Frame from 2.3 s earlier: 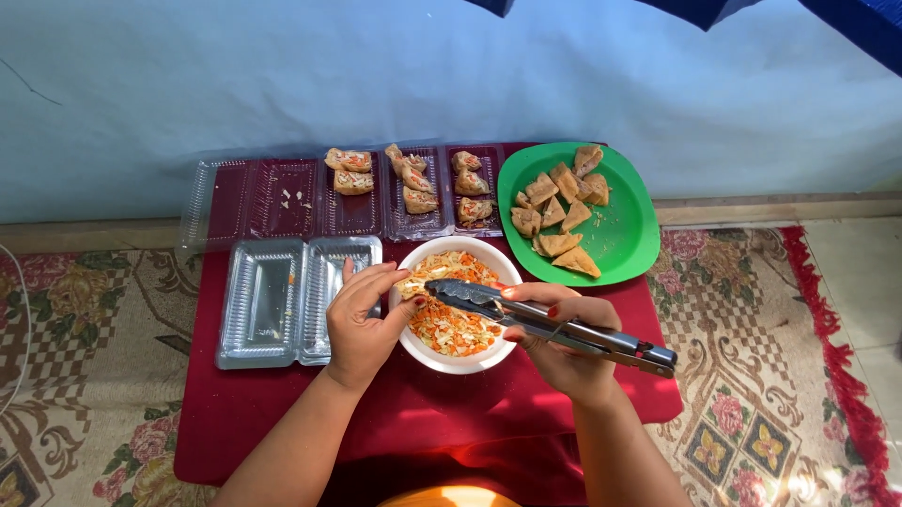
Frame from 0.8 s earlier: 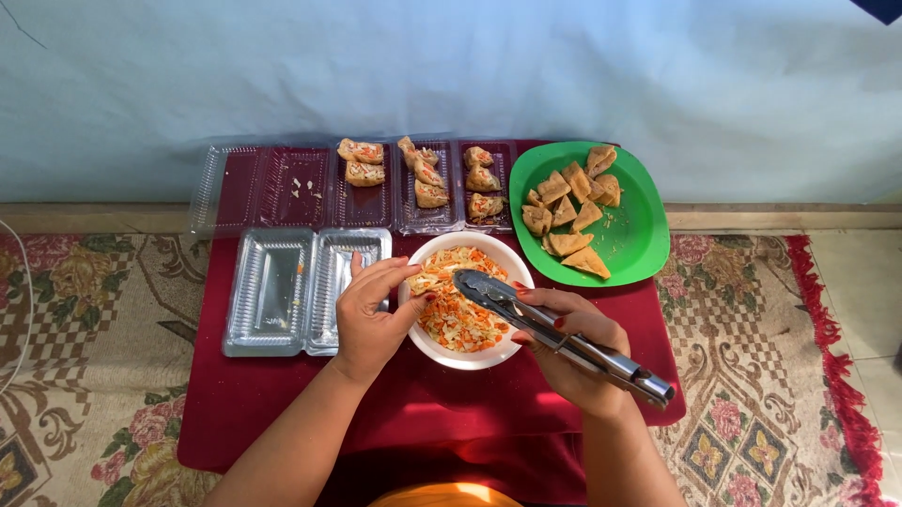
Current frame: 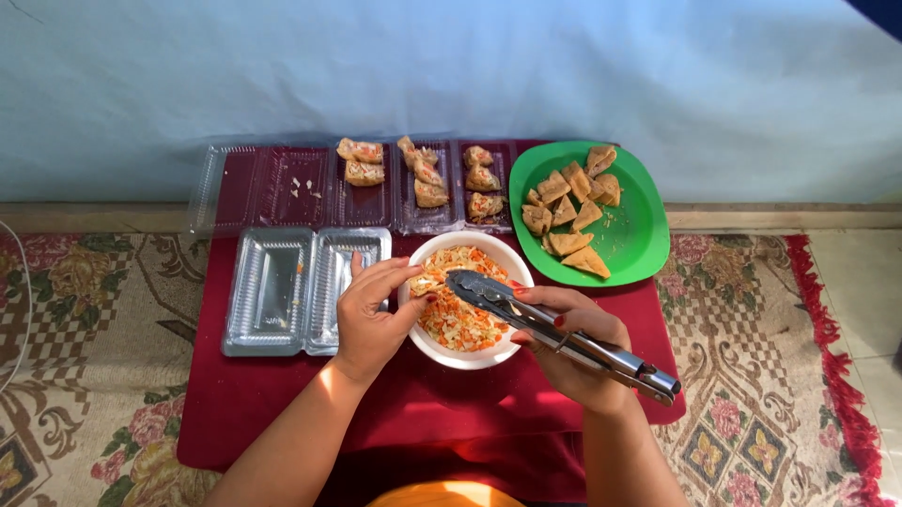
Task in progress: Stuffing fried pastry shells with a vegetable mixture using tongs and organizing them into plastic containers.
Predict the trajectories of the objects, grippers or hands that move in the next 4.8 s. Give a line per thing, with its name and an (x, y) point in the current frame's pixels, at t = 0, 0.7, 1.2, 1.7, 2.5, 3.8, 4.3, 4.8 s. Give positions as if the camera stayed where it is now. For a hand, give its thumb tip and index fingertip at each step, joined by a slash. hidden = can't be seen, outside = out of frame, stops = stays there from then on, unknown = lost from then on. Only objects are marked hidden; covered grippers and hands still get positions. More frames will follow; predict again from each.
metal tongs: (561, 334) (602, 322) (535, 339) (532, 339) (539, 336) (556, 325) (548, 331) (564, 331)
left hand: (433, 293)/(418, 270) (430, 288)/(412, 265) (420, 282)/(407, 259) (415, 284)/(406, 261) (427, 292)/(416, 269) (430, 296)/(419, 274) (428, 296)/(420, 271) (414, 278)/(409, 261)
right hand: (512, 332)/(557, 328) (547, 326)/(602, 316) (496, 331)/(529, 327) (490, 330)/(524, 327) (491, 336)/(540, 325) (511, 330)/(568, 313) (494, 333)/(553, 321) (519, 331)/(564, 314)

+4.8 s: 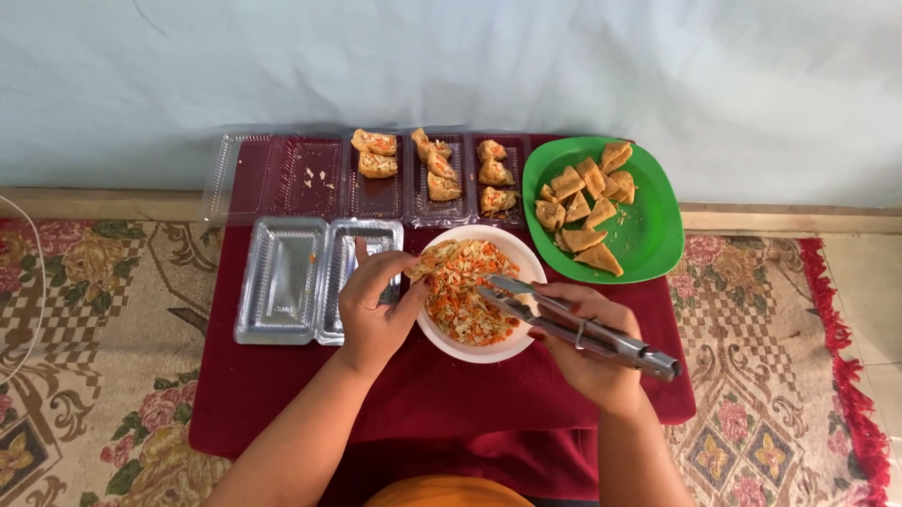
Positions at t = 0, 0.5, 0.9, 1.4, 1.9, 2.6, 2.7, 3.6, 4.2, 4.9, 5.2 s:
metal tongs: (578, 328) (560, 340) (532, 336) (596, 322) (587, 309) (576, 312) (595, 311) (589, 318) (597, 324) (602, 324) (610, 322)
fried pastry shell: (427, 265) (427, 263) (426, 265) (437, 276) (439, 282) stops
left hand: (427, 272)/(422, 254) (425, 273)/(415, 255) (427, 274)/(415, 256) (438, 283)/(431, 264) (442, 288)/(435, 266) (442, 292)/(430, 260) stops
right hand: (532, 327)/(579, 311) (519, 341)/(544, 323) (492, 329)/(513, 322) (548, 321)/(602, 314) (543, 313)/(598, 296) (536, 325)/(594, 296) (560, 320)/(617, 296) (536, 323)/(592, 306) (549, 332)/(609, 312) (556, 324)/(615, 310) (568, 321)/(624, 308)

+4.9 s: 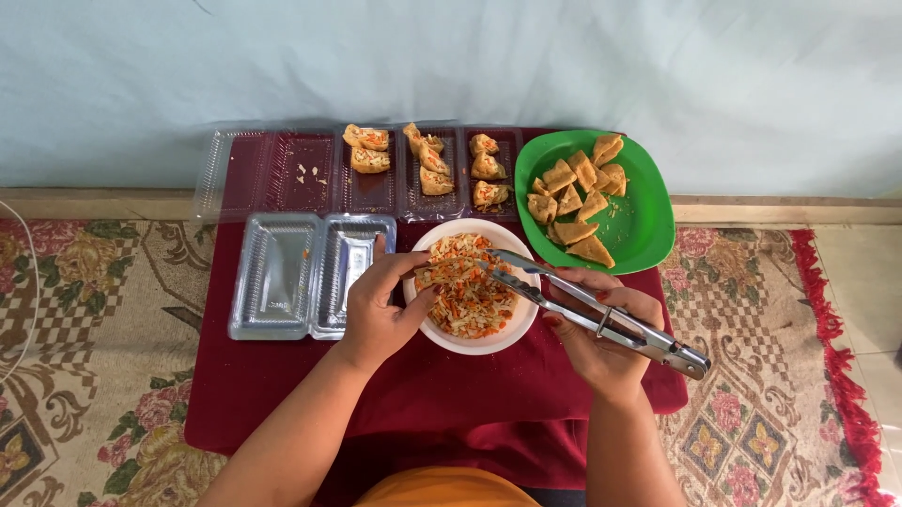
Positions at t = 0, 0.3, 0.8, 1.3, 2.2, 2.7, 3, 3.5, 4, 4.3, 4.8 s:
metal tongs: (595, 313) (603, 311) (588, 308) (584, 311) (581, 315) (580, 313) (583, 316) (704, 303) (682, 242) (681, 231) (693, 233)
fried pastry shell: (438, 273) (436, 273) (391, 224) (366, 181) stops
left hand: (436, 283)/(428, 253) (433, 282)/(428, 249) (373, 241)/(371, 211) (344, 194)/(346, 169) (343, 192)/(342, 163) (339, 195)/(341, 159) (297, 185)/(302, 150) (323, 196)/(326, 163) (412, 267)/(405, 277) (450, 285)/(447, 285) (494, 292)/(501, 271)
right hand: (550, 314)/(607, 299) (562, 311)/(616, 297) (554, 310)/(600, 295) (549, 321)/(596, 300) (547, 328)/(594, 306) (547, 328)/(595, 306) (549, 329)/(596, 307) (663, 289)/(724, 293) (680, 239)/(708, 231) (678, 230)/(707, 222) (666, 232)/(715, 220)

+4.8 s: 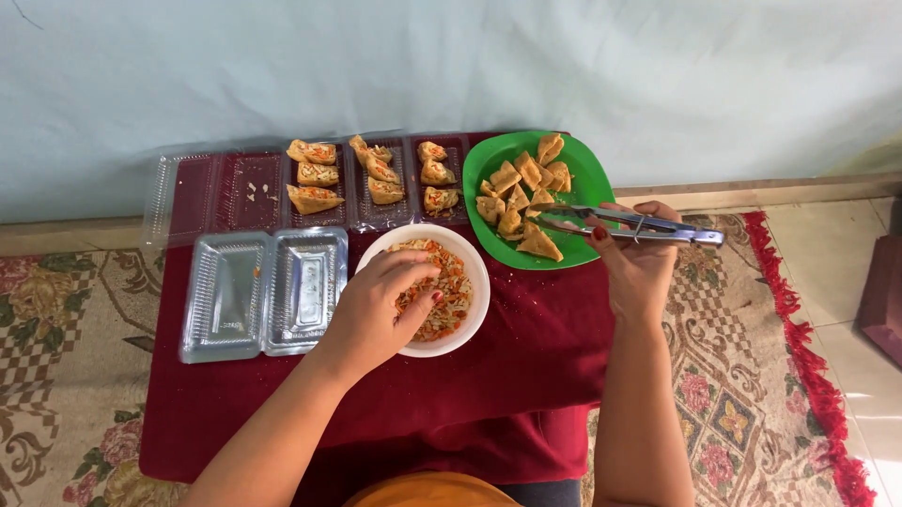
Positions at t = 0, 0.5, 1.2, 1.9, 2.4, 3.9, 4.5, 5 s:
metal tongs: (624, 225) (606, 249) (454, 349) (476, 270) (459, 235) (515, 317) (471, 325) (414, 306)
fried pastry shell: (531, 223) (497, 230) (361, 266) (361, 274) (367, 273) (363, 272) (365, 272) (351, 267)
left hand: (433, 292)/(439, 271) (422, 293)/(428, 247) (369, 275)/(351, 237) (363, 282)/(354, 250) (365, 283)/(354, 252) (365, 281)/(351, 249) (365, 280)/(351, 248) (350, 277)/(323, 245)
right hand: (600, 225)/(643, 211) (577, 248)/(619, 236) (430, 346)/(427, 333) (447, 285)/(466, 257) (435, 258)/(441, 228) (467, 315)/(499, 297) (430, 332)/(464, 311) (401, 314)/(391, 294)

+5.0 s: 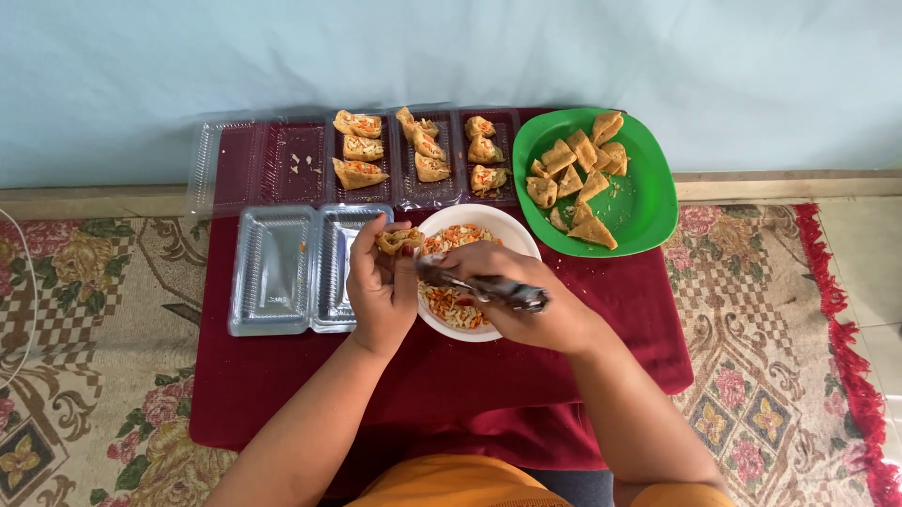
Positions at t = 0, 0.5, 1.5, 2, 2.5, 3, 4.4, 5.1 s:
metal tongs: (482, 286) (546, 264) (510, 319) (576, 289) (607, 292) (605, 296) (551, 287) (574, 212)
fried pastry shell: (400, 241) (401, 240) (405, 243) (408, 252) (408, 246) (408, 244) (425, 252) (427, 235)
left hand: (404, 252)/(379, 218) (404, 250)/(385, 218) (410, 251)/(390, 220) (417, 262)/(404, 235) (401, 262)/(404, 236) (415, 265)/(405, 234) (420, 273)/(430, 247) (419, 263)/(427, 234)
right hand: (465, 294)/(460, 273) (521, 281)/(509, 254) (470, 317)/(492, 306) (529, 292)/(569, 269) (592, 300)/(623, 281) (599, 304)/(628, 283) (524, 314)/(538, 246) (535, 242)/(539, 203)

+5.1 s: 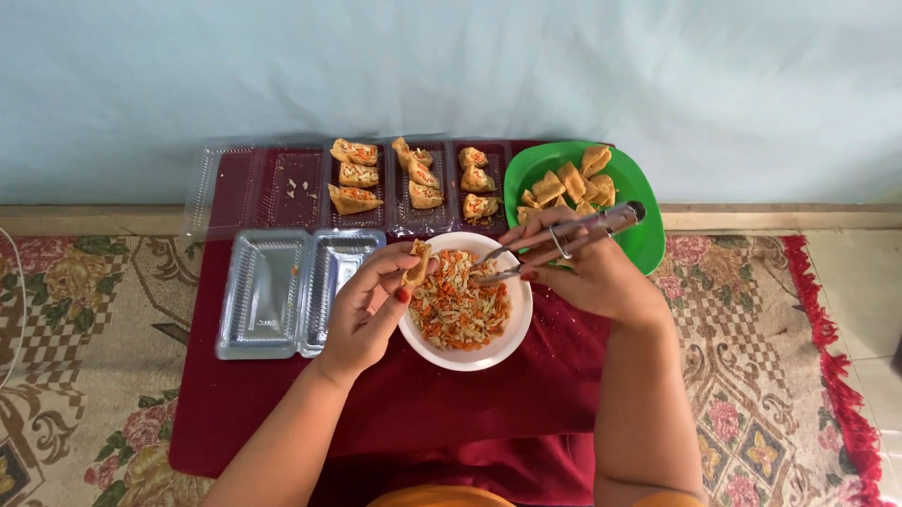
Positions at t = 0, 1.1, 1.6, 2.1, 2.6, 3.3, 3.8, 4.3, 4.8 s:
metal tongs: (560, 242) (581, 237) (566, 256) (579, 248) (546, 256) (562, 254) (567, 252) (540, 264) (585, 256)
fried pastry shell: (417, 263) (426, 268) (430, 275) (432, 275) (425, 270) (427, 269) (425, 266) (418, 263) (427, 274)
left hand: (408, 290)/(417, 261) (435, 299)/(408, 238) (438, 304)/(424, 265) (438, 306)/(425, 280) (432, 301)/(419, 278) (434, 300)/(420, 279) (438, 302)/(422, 279) (427, 287)/(414, 266) (432, 303)/(410, 255)
right hand: (522, 271)/(526, 233) (542, 257)/(562, 227) (529, 269)/(555, 242) (546, 269)/(573, 238) (511, 278)/(520, 248) (526, 269)/(554, 243) (533, 270)/(562, 241) (502, 284)/(509, 261) (545, 276)/(567, 246)

